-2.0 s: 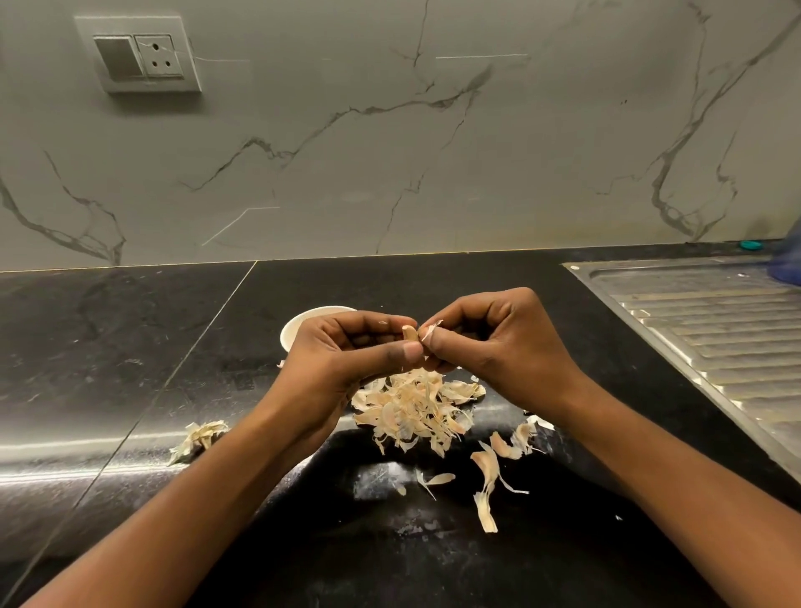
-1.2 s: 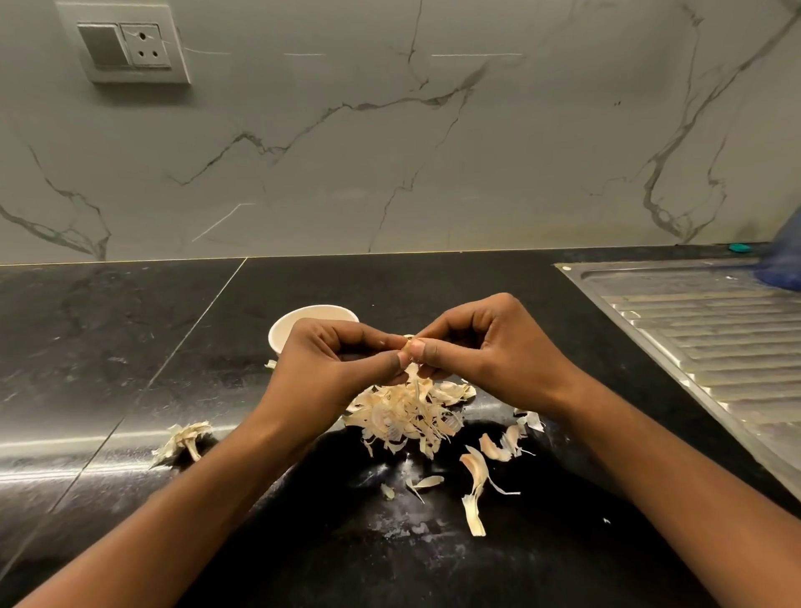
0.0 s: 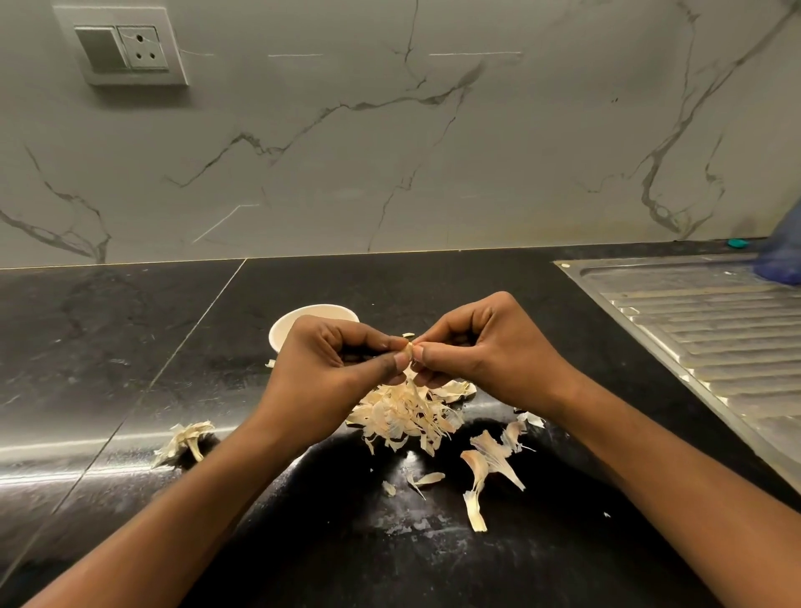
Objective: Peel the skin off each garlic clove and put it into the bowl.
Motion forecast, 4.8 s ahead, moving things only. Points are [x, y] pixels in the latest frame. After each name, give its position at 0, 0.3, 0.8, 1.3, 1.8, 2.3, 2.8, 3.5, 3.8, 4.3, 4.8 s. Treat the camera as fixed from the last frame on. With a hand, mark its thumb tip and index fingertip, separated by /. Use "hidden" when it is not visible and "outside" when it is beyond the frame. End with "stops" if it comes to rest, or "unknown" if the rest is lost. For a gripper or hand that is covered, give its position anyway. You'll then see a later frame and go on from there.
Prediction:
small garlic clove: [409, 350] [409, 341] [409, 339] [395, 328] [405, 332] [411, 351] [408, 339] [400, 335] [400, 330] [411, 335] [411, 341]
left hand: [398, 362]/[401, 344] [398, 356]/[399, 340] [403, 351]/[401, 327] [379, 331]/[386, 319] [394, 344]/[389, 333] [399, 355]/[395, 345] [393, 342]/[394, 329] [384, 342]/[386, 320] [383, 336]/[386, 318] [395, 341]/[401, 325] [392, 340]/[405, 333]
right hand: [420, 350]/[415, 349] [416, 341]/[417, 342] [423, 339]/[422, 337] [433, 333]/[433, 341] [415, 345]/[416, 339] [412, 352]/[416, 359] [419, 342]/[416, 339] [426, 332]/[424, 327] [421, 344]/[417, 334] [428, 334]/[421, 337] [423, 336]/[423, 343]

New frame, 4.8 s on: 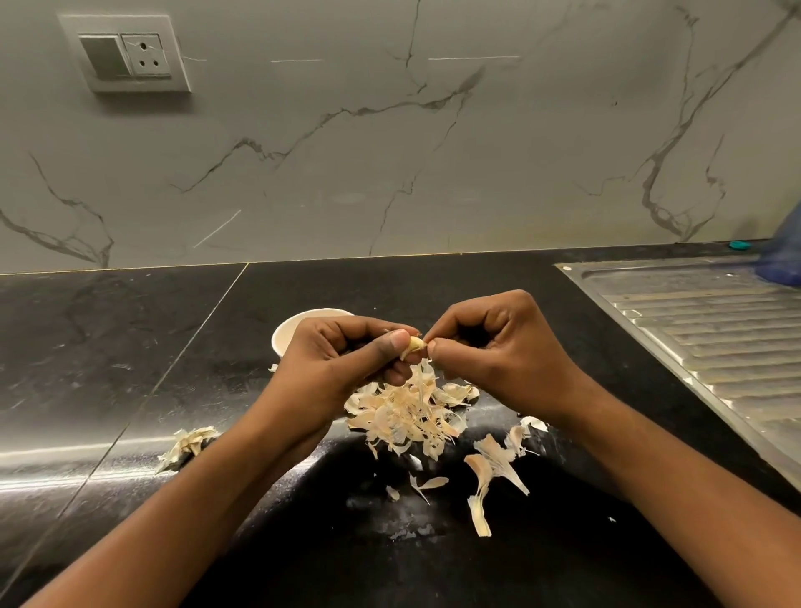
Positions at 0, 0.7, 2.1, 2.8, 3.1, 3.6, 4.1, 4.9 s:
small garlic clove: [414, 345] [421, 345] [381, 328] [408, 328] [409, 329] [405, 334] stops
left hand: [395, 344]/[408, 337] [415, 363]/[416, 341] [372, 323]/[384, 321] [390, 345]/[396, 326] [397, 347]/[401, 332] [396, 351]/[400, 334] [397, 352]/[400, 334] [403, 357]/[403, 338]
right hand: [426, 340]/[426, 347] [438, 336]/[430, 350] [442, 336]/[437, 351] [420, 350]/[416, 339] [424, 337]/[419, 320] [429, 327]/[416, 321] [426, 341]/[418, 331] [429, 338]/[418, 329]

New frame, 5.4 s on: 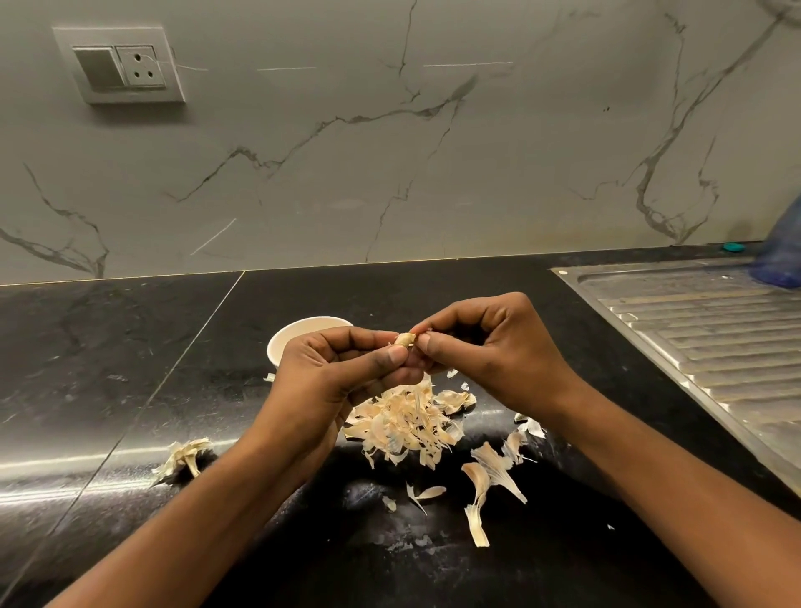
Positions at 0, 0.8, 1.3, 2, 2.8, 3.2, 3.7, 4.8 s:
small garlic clove: [404, 340] [406, 341] [401, 345] [392, 343] [357, 317] [317, 335] hidden hidden
garlic clove with long papery skin: [477, 478] [477, 478] [477, 478] [477, 478] [477, 478] [477, 478] [477, 478] [416, 354]
left hand: [396, 361]/[401, 345] [390, 357]/[405, 345] [392, 357]/[400, 345] [392, 357]/[399, 337] [346, 328]/[354, 300] [319, 334]/[316, 322] [343, 333]/[343, 323] [408, 373]/[407, 355]
right hand: [429, 340]/[419, 335] [428, 335]/[423, 331] [421, 351]/[410, 334] [417, 344]/[409, 346] [431, 347]/[433, 357] [440, 378]/[425, 364] [457, 425]/[466, 419] [438, 357]/[423, 344]

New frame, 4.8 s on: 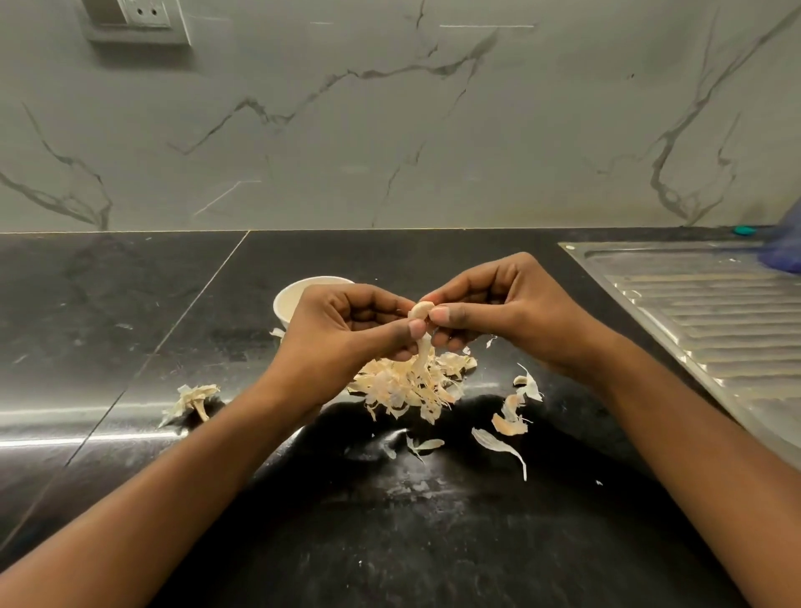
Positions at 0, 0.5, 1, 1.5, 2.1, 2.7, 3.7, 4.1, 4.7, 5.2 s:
garlic clove with long papery skin: [422, 313] [416, 315] [417, 313] [413, 320] [390, 297] [405, 303] [408, 315] [399, 306] [412, 318] [414, 317]
left hand: [414, 331]/[413, 314] [410, 334]/[411, 317] [408, 327]/[415, 314] [412, 329]/[411, 305] [379, 303]/[382, 280] [395, 310]/[394, 287] [395, 317]/[408, 304] [397, 325]/[397, 297] [407, 333]/[405, 309] [412, 332]/[408, 308]
right hand: [444, 317]/[429, 305] [433, 310]/[426, 310] [432, 305]/[432, 308] [421, 317]/[422, 316] [440, 305]/[439, 314] [416, 324]/[413, 326] [444, 308]/[441, 315] [446, 322]/[448, 312] [430, 317]/[423, 309] [426, 314]/[421, 311]

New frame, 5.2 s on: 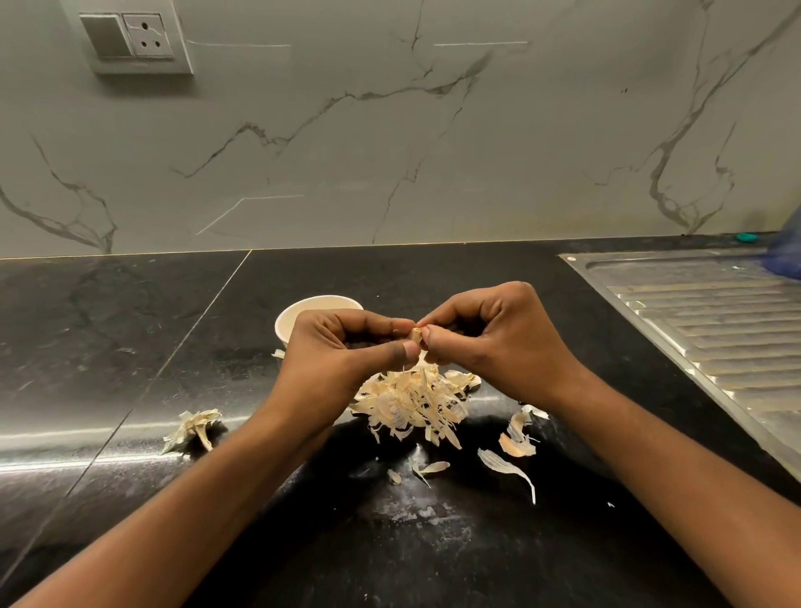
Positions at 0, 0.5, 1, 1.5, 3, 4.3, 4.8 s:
garlic clove with long papery skin: [416, 336] [409, 321] [392, 314] [407, 320] [406, 329] [413, 323] [406, 328]
left hand: [414, 352]/[410, 327] [399, 336]/[407, 312] [382, 324]/[390, 301] [397, 340]/[397, 322] [388, 331]/[396, 339] [392, 335]/[398, 333] [384, 335]/[389, 343]
right hand: [428, 333]/[422, 331] [432, 328]/[430, 331] [437, 322]/[443, 341] [428, 330]/[421, 321] [424, 336]/[414, 318] [424, 336]/[423, 312] [424, 328]/[414, 314]

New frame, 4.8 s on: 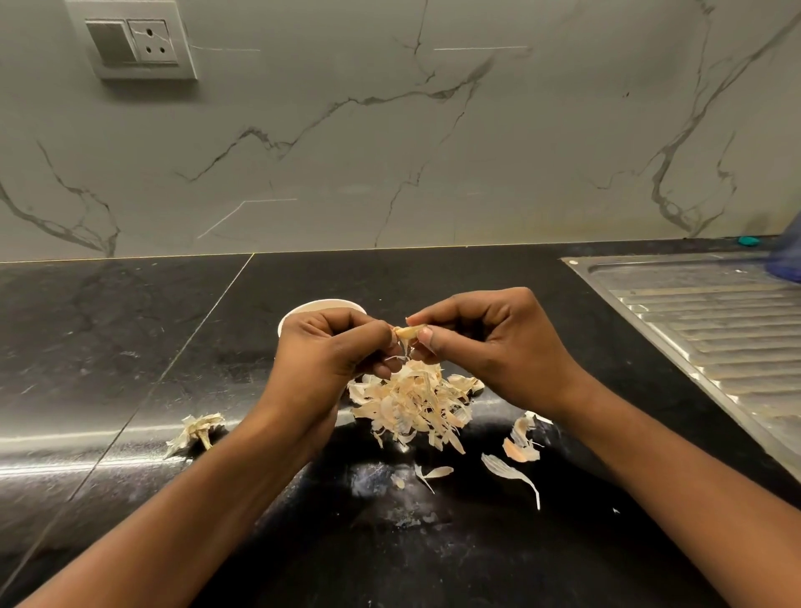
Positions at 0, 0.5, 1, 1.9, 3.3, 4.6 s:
garlic clove with long papery skin: [409, 332] [417, 328] [419, 315] [415, 334] [438, 306] [419, 331]
left hand: [387, 340]/[393, 347] [392, 337]/[399, 341] [398, 333]/[408, 338] [399, 337]/[404, 336] [400, 335]/[402, 336] [399, 346]/[410, 352]
right hand: [427, 332]/[417, 318] [438, 329]/[423, 313] [442, 311]/[419, 307] [429, 332]/[419, 324] [450, 317]/[443, 310] [435, 347]/[429, 320]

